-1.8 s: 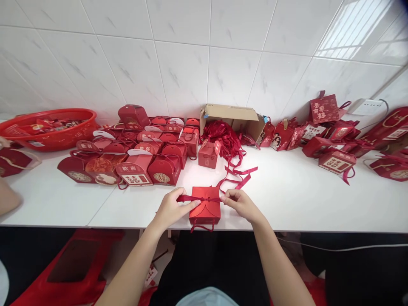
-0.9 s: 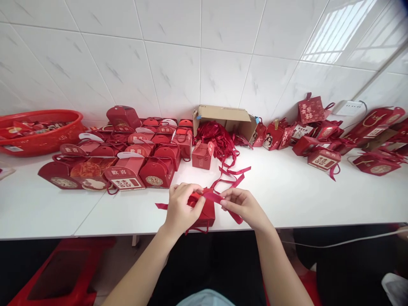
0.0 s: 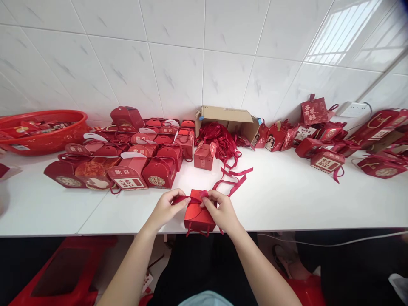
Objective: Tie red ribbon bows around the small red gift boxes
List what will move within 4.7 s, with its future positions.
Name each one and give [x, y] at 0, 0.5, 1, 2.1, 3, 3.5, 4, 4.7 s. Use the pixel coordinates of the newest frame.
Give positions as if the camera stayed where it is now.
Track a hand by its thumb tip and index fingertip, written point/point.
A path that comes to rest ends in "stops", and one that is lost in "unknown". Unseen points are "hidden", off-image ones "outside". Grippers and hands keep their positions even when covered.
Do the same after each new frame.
red satin ribbon: [200, 199] [206, 202] [204, 195] [202, 197] [205, 204] [201, 210] [198, 214] [200, 215]
left hand: [190, 198]/[186, 204] [204, 190]/[208, 196] [195, 199]/[195, 201] [198, 198]/[195, 195] [199, 203]/[202, 203] [197, 205]/[201, 204] [194, 200]/[197, 202] [198, 211]/[191, 210]
right hand: [203, 198]/[200, 201] [200, 203]/[197, 209] [204, 195]/[208, 197] [204, 200]/[200, 205] [216, 215]/[214, 204] [206, 203]/[202, 196] unknown

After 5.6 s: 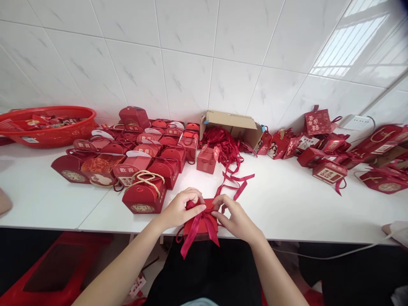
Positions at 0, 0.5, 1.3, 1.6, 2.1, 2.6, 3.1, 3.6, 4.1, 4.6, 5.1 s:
small red gift box with plain lid: [201, 220] [202, 220] [202, 221] [201, 222] [200, 222] [256, 215] [298, 159] stops
red satin ribbon: [203, 215] [205, 213] [206, 214] [206, 215] [203, 215] [255, 206] [303, 153] stops
small red gift box with gold lettering: [207, 160] [207, 160] [207, 160] [207, 160] [207, 160] [207, 160] [207, 160] [207, 160] [208, 154] [206, 201] [207, 209]
red satin ribbon: [224, 185] [224, 185] [224, 185] [224, 185] [224, 185] [224, 185] [224, 185] [232, 227] [241, 262] [234, 248] [226, 224]
left hand: [204, 207]/[193, 211] [206, 210]/[193, 210] [205, 209]/[198, 213] [207, 211]/[198, 214] [203, 215]/[196, 216] [208, 207]/[211, 203] [219, 219]/[222, 206] [226, 212]/[229, 199] [215, 157]/[209, 149] [214, 211]/[206, 193] [194, 232]/[191, 240]
right hand: [215, 213]/[211, 208] [216, 204]/[220, 204] [214, 207]/[219, 212] [217, 204]/[221, 211] [213, 221]/[214, 205] [255, 227]/[275, 197] [238, 220]/[235, 208] [236, 239]/[235, 250] outside [242, 214]/[238, 229] [230, 215]/[226, 230]

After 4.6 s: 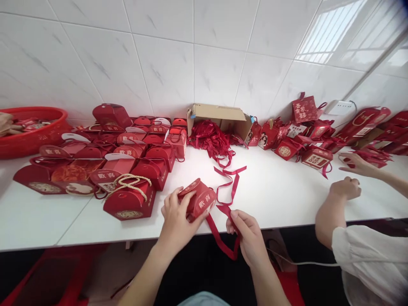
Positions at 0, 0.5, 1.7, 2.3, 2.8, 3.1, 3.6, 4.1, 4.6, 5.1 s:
small red gift box with gold lettering: [197, 201] [198, 209] [197, 210] [197, 217] [200, 218] [200, 220] [202, 217] [203, 214] stops
red satin ribbon: [226, 248] [218, 223] [218, 209] [205, 217] [203, 217] [199, 210] [180, 210] [204, 205] stops
left hand: [205, 210]/[196, 192] [185, 235]/[183, 243] [190, 198]/[189, 185] [181, 200]/[179, 195] [186, 197]/[186, 200] [195, 195]/[193, 202] [166, 210]/[165, 214] [190, 205]/[188, 213] [175, 209]/[165, 220] [175, 228]/[177, 223]
right hand: [233, 212]/[229, 227] [221, 214]/[218, 229] [244, 201]/[234, 208] [196, 195]/[193, 205] [194, 202]/[194, 215] [194, 202]/[195, 215] [215, 202]/[213, 204] [218, 209]/[220, 206] [232, 202]/[238, 210] [238, 206]/[234, 203]

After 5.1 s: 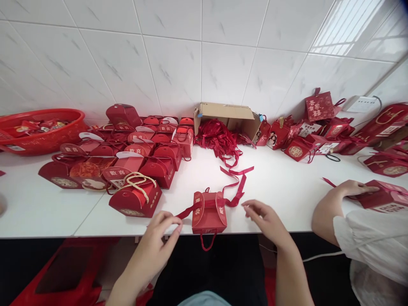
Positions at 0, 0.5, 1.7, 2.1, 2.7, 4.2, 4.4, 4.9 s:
red satin ribbon: [209, 204] [208, 203] [209, 202] [210, 206] [209, 211] [216, 172] [216, 175] [209, 174]
left hand: [180, 226]/[183, 221] [180, 214]/[179, 200] unknown
right hand: [244, 207]/[240, 204] [232, 205]/[231, 197] [271, 192]/[272, 192] [259, 174]/[257, 173] [246, 167]/[245, 172] [226, 178]/[219, 168] [229, 172]/[220, 174] [227, 174]/[212, 175]

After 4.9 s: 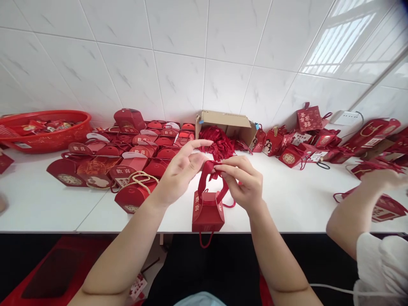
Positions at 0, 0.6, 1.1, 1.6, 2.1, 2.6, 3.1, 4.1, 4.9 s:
red satin ribbon: [212, 168] [209, 202] [208, 201] [208, 204] [220, 200] [210, 198] [210, 198] [207, 197] [205, 198]
left hand: [207, 156]/[213, 146] [161, 200]/[167, 198] [199, 202]/[196, 196] [197, 203]/[181, 207] [218, 207]/[216, 198] [206, 197]/[205, 190] [198, 200]/[191, 211] [201, 203]/[200, 203] [201, 200]/[200, 198]
right hand: [227, 170]/[215, 170] [270, 207]/[271, 204] [220, 200]/[223, 206] [224, 202]/[233, 211] [228, 199]/[224, 206] [213, 201]/[208, 197] [212, 197]/[209, 199] [208, 198]/[211, 195] [207, 199]/[203, 207]

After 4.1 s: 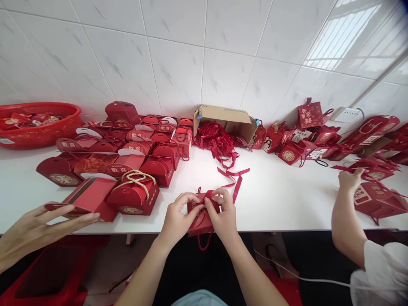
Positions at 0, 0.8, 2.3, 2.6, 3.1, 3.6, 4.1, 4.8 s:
red satin ribbon: [207, 198] [205, 198] [208, 212] [207, 210] [209, 208] [214, 205] [213, 206] [212, 208]
left hand: [200, 204]/[199, 204] [200, 200]/[199, 199] [192, 205]/[193, 207] [198, 208]/[196, 211] [210, 202]/[204, 208] [211, 206]/[201, 212] [212, 208]/[208, 210] [212, 208]/[201, 213]
right hand: [207, 199]/[210, 196] [206, 200]/[202, 208] [217, 208]/[204, 209] [221, 202]/[207, 200] [219, 205]/[210, 205] [226, 200]/[219, 201] [222, 201]/[219, 200] [221, 198]/[221, 196]

